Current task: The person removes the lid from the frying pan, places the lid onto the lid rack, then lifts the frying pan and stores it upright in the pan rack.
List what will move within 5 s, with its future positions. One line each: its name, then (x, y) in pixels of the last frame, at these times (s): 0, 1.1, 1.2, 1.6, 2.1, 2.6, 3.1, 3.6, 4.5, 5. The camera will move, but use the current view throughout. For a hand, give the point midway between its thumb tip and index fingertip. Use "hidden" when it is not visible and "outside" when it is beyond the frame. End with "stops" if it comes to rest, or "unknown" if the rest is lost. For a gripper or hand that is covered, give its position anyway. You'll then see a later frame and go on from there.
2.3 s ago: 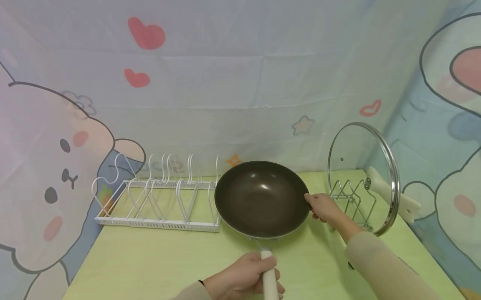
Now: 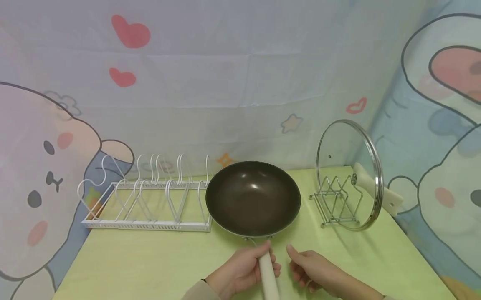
right hand: (285, 252) (259, 265) (258, 264) (255, 260) (254, 266) (253, 267) (254, 268) (253, 269) (256, 270) (260, 271)

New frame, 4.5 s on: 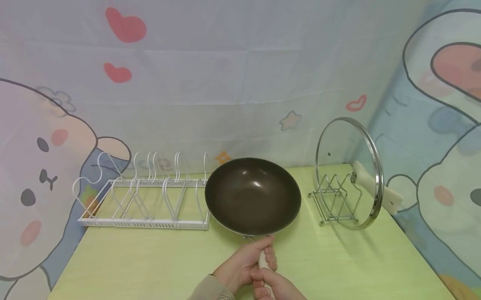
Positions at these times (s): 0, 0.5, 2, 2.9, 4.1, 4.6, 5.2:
white frying pan with dark interior: (253, 197) (255, 195) (247, 186) (248, 179) (237, 174) (228, 165) (222, 156)
left hand: (267, 235) (269, 234) (267, 230) (266, 230) (255, 225) (244, 216) (236, 210)
right hand: (254, 270) (258, 271) (264, 271) (263, 275) (249, 266) (236, 260) (226, 255)

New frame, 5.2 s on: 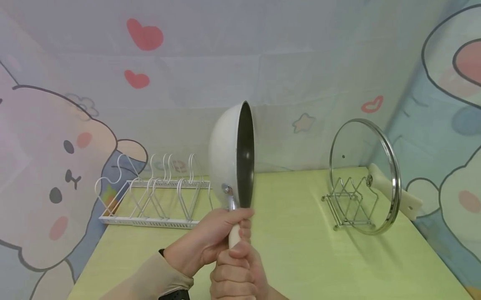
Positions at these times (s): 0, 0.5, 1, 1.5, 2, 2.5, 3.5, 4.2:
white frying pan with dark interior: (234, 157) (230, 152) (226, 147) (221, 142) (208, 134) (198, 128) (186, 133) (193, 145)
left hand: (248, 211) (244, 207) (241, 203) (233, 200) (221, 196) (209, 189) (199, 192) (203, 200)
right hand: (238, 254) (234, 251) (230, 248) (222, 248) (205, 244) (188, 239) (179, 237) (185, 242)

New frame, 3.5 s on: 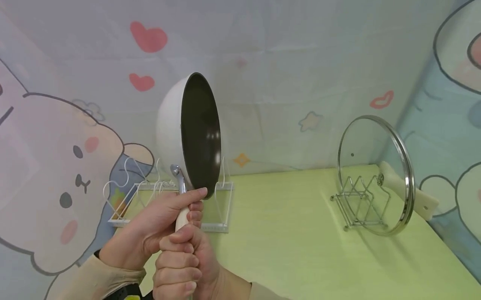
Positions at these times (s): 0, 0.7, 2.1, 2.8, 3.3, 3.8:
white frying pan with dark interior: (190, 136) (198, 148) (206, 166) (209, 171) stops
left hand: (204, 195) (209, 203) (220, 223) (221, 228) (221, 230) (225, 226)
right hand: (185, 241) (191, 246) (208, 264) (210, 267) (210, 269) (215, 262)

